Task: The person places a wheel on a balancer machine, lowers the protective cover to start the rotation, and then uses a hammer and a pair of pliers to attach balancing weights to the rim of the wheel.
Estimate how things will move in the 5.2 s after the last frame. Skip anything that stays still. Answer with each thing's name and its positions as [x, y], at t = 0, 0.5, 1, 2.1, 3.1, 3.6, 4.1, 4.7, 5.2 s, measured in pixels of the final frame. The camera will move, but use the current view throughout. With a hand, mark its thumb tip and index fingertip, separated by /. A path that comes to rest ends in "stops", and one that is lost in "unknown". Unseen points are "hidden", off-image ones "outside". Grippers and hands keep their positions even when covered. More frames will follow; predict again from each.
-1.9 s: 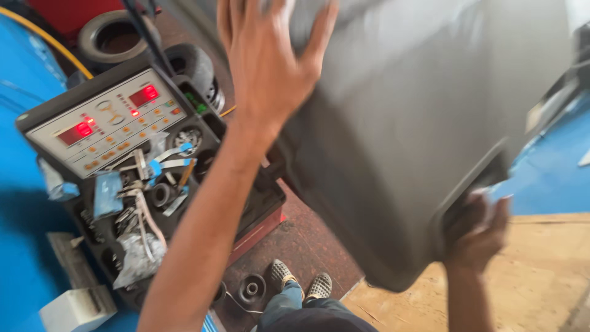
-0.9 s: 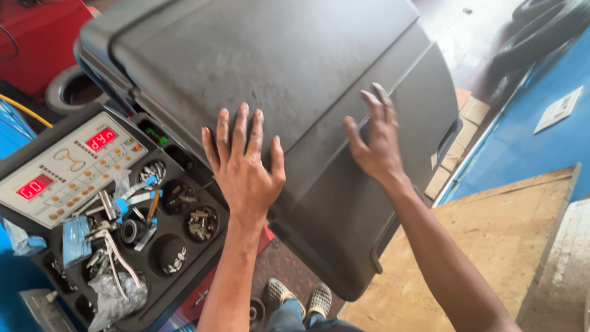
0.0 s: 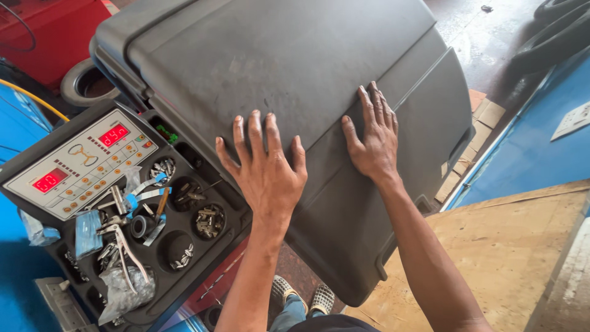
left hand: [293, 138]/[268, 117] [295, 145]/[270, 119] [296, 148]/[270, 122] stops

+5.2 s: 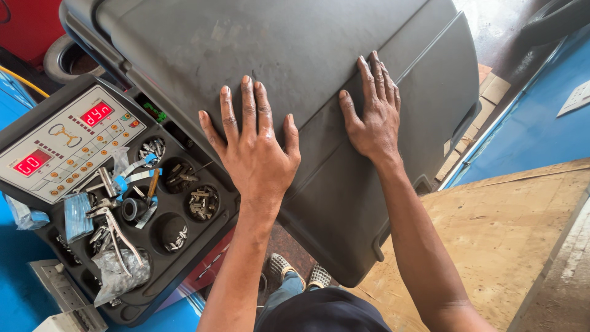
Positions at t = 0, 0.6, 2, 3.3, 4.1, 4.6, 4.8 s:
dark grey protective cover: [297, 97] [297, 97] [297, 97] [297, 97] [297, 97] [297, 97] [299, 109]
left hand: [287, 115]/[257, 86] [287, 115]/[258, 86] [287, 120]/[260, 92] [289, 122]/[262, 93] [288, 122]/[261, 92] [313, 139]/[287, 108] [351, 180]/[328, 140]

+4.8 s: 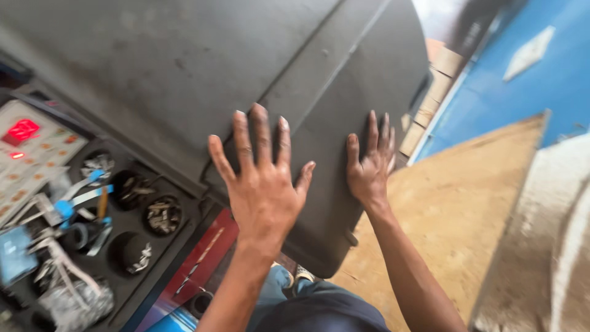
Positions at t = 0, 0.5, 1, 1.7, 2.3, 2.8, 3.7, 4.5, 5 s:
dark grey protective cover: [249, 92] [209, 86] [208, 91] outside hidden hidden hidden hidden hidden
car wheel with black tire: hidden hidden hidden hidden hidden hidden [125, 48] [125, 48] [220, 102]
left hand: [309, 159]/[277, 118] [323, 179]/[307, 132] [327, 193]/[319, 144] [279, 92]/[254, 5] [239, 44]/outside [237, 67]/outside outside unknown
right hand: [351, 140]/[374, 115] [367, 156]/[387, 141] [355, 171]/[372, 143] [318, 66]/[349, 22] outside outside unknown

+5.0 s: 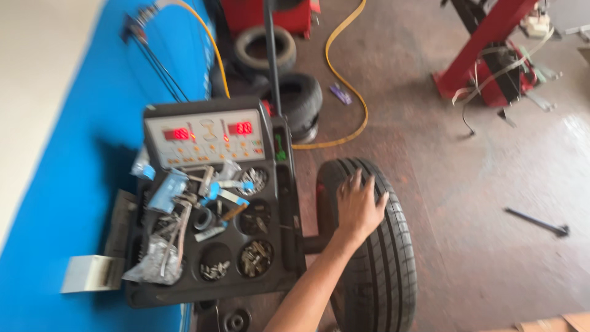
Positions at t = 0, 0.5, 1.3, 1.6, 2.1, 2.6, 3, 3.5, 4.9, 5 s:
left hand: [390, 192]/[374, 170] [383, 214]/[371, 195] [372, 229]/[363, 208] [364, 200]/[355, 185] [372, 221]/[362, 202] [378, 230]/[363, 209] [374, 215]/[359, 196] [371, 207]/[358, 190] [370, 231]/[340, 214] [371, 233]/[341, 215]

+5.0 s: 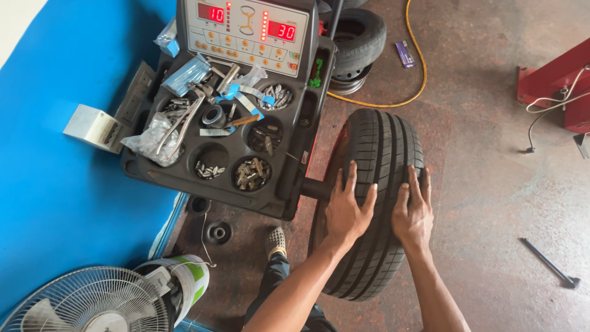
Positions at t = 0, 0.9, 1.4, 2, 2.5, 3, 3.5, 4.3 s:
metal wheel weight hammer pliers: [185, 118] [193, 106] [289, 119] [300, 159] [301, 158] [317, 105] [348, 103] [353, 126]
small silver balancing weight: hidden hidden hidden hidden hidden [284, 80] [345, 116] [343, 131]
left hand: [376, 188]/[352, 160] [196, 124]/[187, 114] [253, 105]/[259, 99] [245, 92]/[243, 92] [247, 88]/[242, 88] [272, 80]/[273, 70] [332, 118]/[334, 112] [331, 129]/[335, 127]
right hand: [406, 186]/[413, 166] [287, 168]/[293, 144] [266, 158]/[267, 157] [286, 192]/[289, 190] [288, 191]/[291, 188] [297, 146]/[303, 141] [322, 146]/[329, 134] [316, 166]/[325, 170]

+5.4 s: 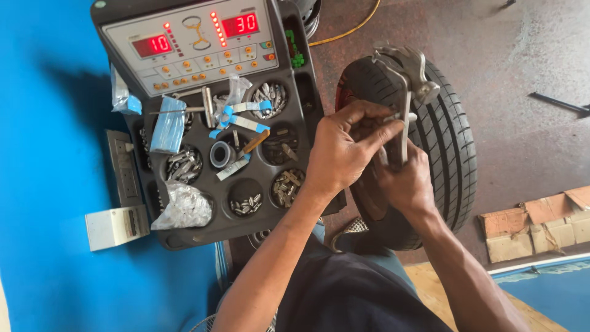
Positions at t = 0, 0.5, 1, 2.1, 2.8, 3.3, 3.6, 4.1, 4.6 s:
car wheel with black tire: [410, 152] [410, 152] [410, 152] [410, 152] [410, 152] [410, 152] [410, 152] [440, 134] [424, 151]
metal wheel weight hammer pliers: [404, 106] [540, 147] [486, 170] [461, 156] [494, 137] [471, 152] [480, 147] [493, 133] [515, 45]
small silver balancing weight: [404, 117] [476, 133] [427, 143] [424, 146] [425, 147] [423, 148] [419, 150] hidden hidden
left hand: [394, 124]/[391, 115] [474, 127]/[474, 124] [430, 136]/[428, 137] [422, 140]/[421, 131] [422, 140]/[421, 128] [421, 143]/[419, 128] [418, 141]/[416, 131] [434, 105]/[423, 82] [413, 124]/[370, 123]
right hand: [377, 149]/[381, 150] [502, 178]/[485, 173] [474, 202]/[485, 198] [465, 187]/[469, 165] [489, 169]/[498, 137] [467, 191]/[467, 167] [470, 184]/[474, 160] [491, 170]/[494, 144] [490, 91]/[491, 88]

